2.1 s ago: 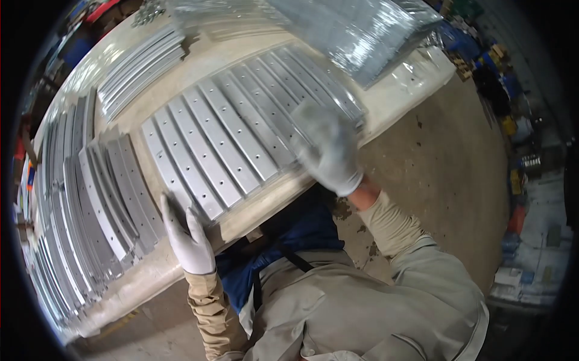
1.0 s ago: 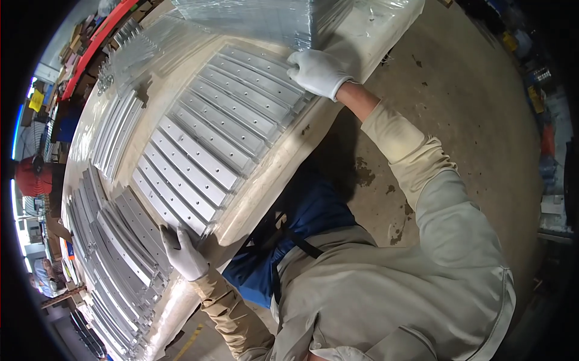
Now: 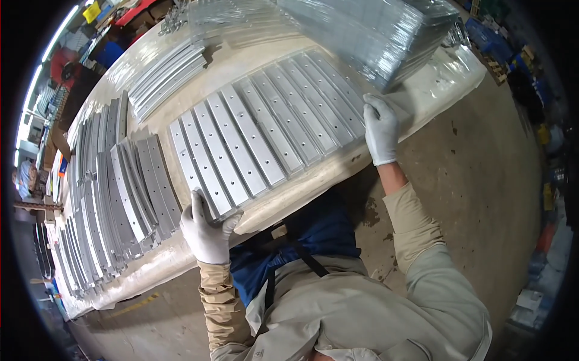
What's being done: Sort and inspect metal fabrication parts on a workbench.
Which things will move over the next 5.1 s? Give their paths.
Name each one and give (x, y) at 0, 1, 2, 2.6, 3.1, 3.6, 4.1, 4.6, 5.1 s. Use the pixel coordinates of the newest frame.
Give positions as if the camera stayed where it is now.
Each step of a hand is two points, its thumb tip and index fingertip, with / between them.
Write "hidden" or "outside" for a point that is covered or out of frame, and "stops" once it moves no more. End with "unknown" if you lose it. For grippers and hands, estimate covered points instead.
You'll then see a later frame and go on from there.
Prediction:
clear plastic slotted tray: (264, 126) (255, 110) stops
bunch of perforated metal strips: (163, 70) (163, 70) (163, 76) (158, 78) (146, 84) (193, 159) (196, 177) (199, 180) (208, 189)
perforated aluminium strip: hidden hidden hidden hidden hidden hidden hidden (224, 159) (264, 97)
left hand: (244, 215)/(194, 191) (231, 191)/(190, 177) (229, 193)/(199, 176) (228, 191)/(204, 177) (209, 201)/(171, 190) (225, 187)/(238, 172) (226, 196)/(232, 174) (219, 202)/(229, 177) (218, 212)/(236, 186)
right hand: (370, 103)/(367, 96) (349, 79)/(346, 69) (193, 70)/(171, 47) (191, 71)/(169, 45) (180, 100)/(183, 80) (210, 187)/(206, 178) (236, 176)/(230, 143) (267, 204)/(265, 167) (282, 116)/(287, 92)

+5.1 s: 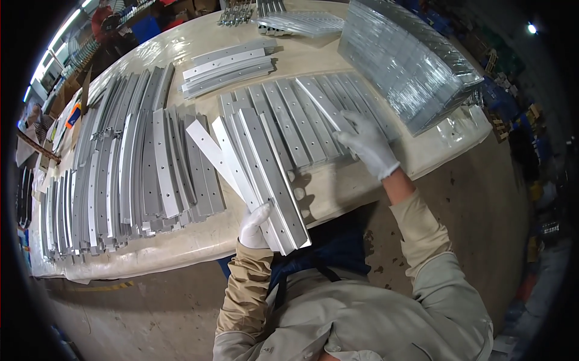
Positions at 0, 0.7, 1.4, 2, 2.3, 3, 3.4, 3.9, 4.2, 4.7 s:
bunch of perforated metal strips: (258, 180) (265, 181) (267, 182) (269, 180) (270, 182) (276, 180) (276, 178) (274, 181) (273, 180) (269, 184)
perforated aluminium strip: (327, 113) (317, 116) (317, 117) (316, 114) (317, 115) (333, 107) (337, 106) (325, 115) stops
left hand: (267, 204)/(283, 185) (269, 204)/(282, 187) (273, 203)/(288, 182) (277, 204)/(293, 180) (280, 207)/(289, 189) (294, 208)/(296, 193) (294, 207)/(296, 192) (292, 208)/(294, 193) (288, 207)/(291, 188) (277, 210)/(287, 190)
right hand: (342, 133)/(345, 115) (322, 128)/(329, 115) (337, 156)/(335, 132) (332, 149)/(333, 131) (318, 107)/(325, 99) (321, 95)/(333, 89) (316, 92)/(327, 94) (310, 92)/(320, 92) (307, 97)/(312, 90) (298, 180)/(299, 180)

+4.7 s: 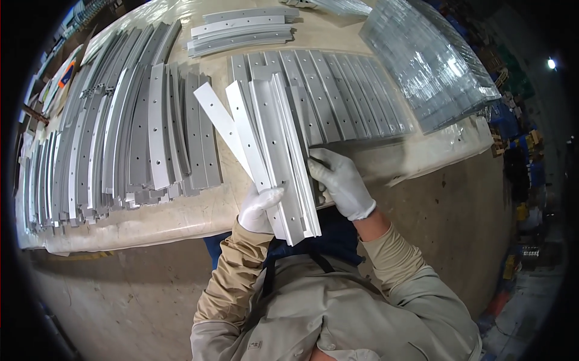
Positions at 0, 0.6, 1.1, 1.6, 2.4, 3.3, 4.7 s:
bunch of perforated metal strips: (273, 161) (272, 158) (270, 159) (270, 161) (255, 190) (273, 138) (268, 142)
perforated aluminium strip: (303, 144) (370, 106) (348, 91) (349, 93) stops
perforated aluminium strip: hidden (298, 153) (301, 157) (301, 160) (287, 190) (363, 84) (367, 94)
left hand: (280, 191)/(291, 169) (289, 187)/(286, 161) (288, 190)/(285, 165) (285, 195)/(284, 169) (281, 234)/(278, 208) (300, 184)/(303, 156) (291, 173)/(292, 149)
right hand: (307, 160)/(306, 160) (373, 116)/(368, 100) (343, 87)/(349, 77) (338, 84)/(344, 78) (309, 183)/(304, 160) (365, 94)/(370, 85) (390, 127)/(396, 111)

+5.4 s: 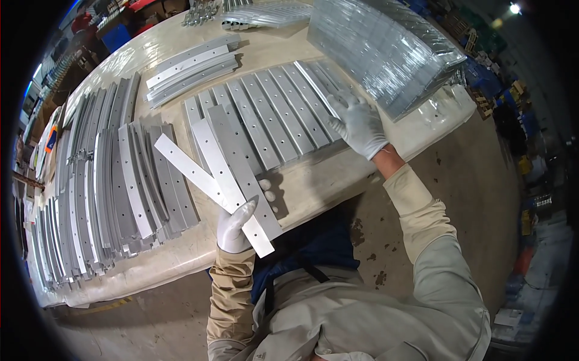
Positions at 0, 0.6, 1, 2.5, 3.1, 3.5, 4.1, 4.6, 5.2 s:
bunch of perforated metal strips: (230, 179) (229, 178) (229, 179) (236, 173) (249, 171) (247, 162) (241, 161) (240, 164) (228, 174)
perforated aluminium strip: (242, 168) (243, 167) (245, 159) (341, 91) stops
perforated aluminium strip: hidden hidden hidden (247, 177) (280, 159) (373, 98) (352, 80) (347, 88) (350, 89)
left hand: (253, 202)/(255, 176) (257, 202)/(258, 176) (259, 202)/(257, 181) (232, 187)/(269, 192) (284, 188)/(292, 183) (257, 189)/(281, 186) (250, 191)/(279, 188) (247, 193)/(277, 204) (236, 200)/(268, 197)
right hand: (330, 116)/(338, 96) (330, 117)/(331, 100) (269, 217)/(277, 168) (338, 98)/(343, 90) (312, 208)/(322, 181) (379, 123)/(368, 124) (365, 94)/(360, 84) (353, 97)/(348, 86) (340, 93)/(347, 72)

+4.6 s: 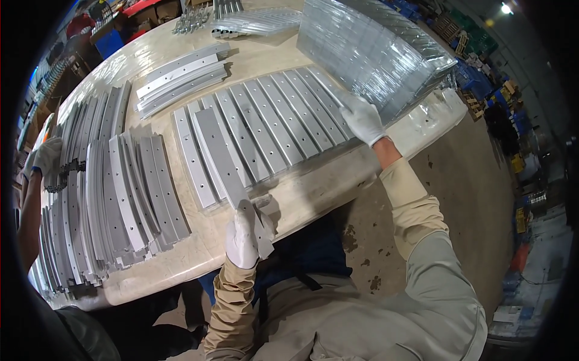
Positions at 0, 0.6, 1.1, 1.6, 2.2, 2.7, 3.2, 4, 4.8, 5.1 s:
bunch of perforated metal strips: (230, 176) (219, 186) (221, 195) (219, 197) (224, 223) (222, 225) (191, 226) (163, 181) (173, 184) (162, 191)
left hand: (237, 205)/(268, 215) (227, 211)/(259, 207) (228, 223)/(259, 212) (228, 224)/(260, 212) (235, 247)/(261, 238) (232, 247)/(262, 240) (236, 248)/(243, 242) (185, 184)/(191, 183) (196, 196)/(198, 186) (200, 211)/(200, 196)
right hand: (344, 105)/(339, 94) (330, 101)/(338, 79) (326, 94)/(308, 80) (288, 118)/(296, 96) (263, 116)/(244, 112) (219, 157)/(243, 133) (233, 138)/(248, 127) (357, 112)/(357, 109) (363, 112)/(364, 109) (328, 92)/(337, 73)

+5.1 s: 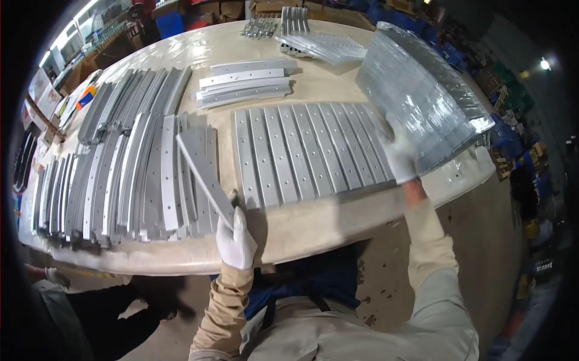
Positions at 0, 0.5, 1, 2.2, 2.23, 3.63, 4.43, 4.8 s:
clear plastic slotted tray: (327, 45) (326, 42) (326, 45) (339, 165) (339, 163) (326, 149) (318, 146) (319, 148)
bunch of perforated metal strips: (208, 180) (210, 197) (203, 208) (204, 129) (208, 123) (252, 129) (239, 148) (237, 139)
left hand: (242, 210)/(243, 196) (243, 225)/(238, 210) (243, 228)/(238, 211) (232, 174)/(229, 168) (233, 168)/(230, 163) (239, 163)/(232, 161) (240, 155)/(235, 146) (239, 161)/(228, 140)
right hand: (380, 131)/(390, 116) (331, 55)/(342, 46) (342, 61)/(346, 54) (404, 153)/(400, 153) (405, 152)/(400, 151) (401, 159)/(404, 150) stops

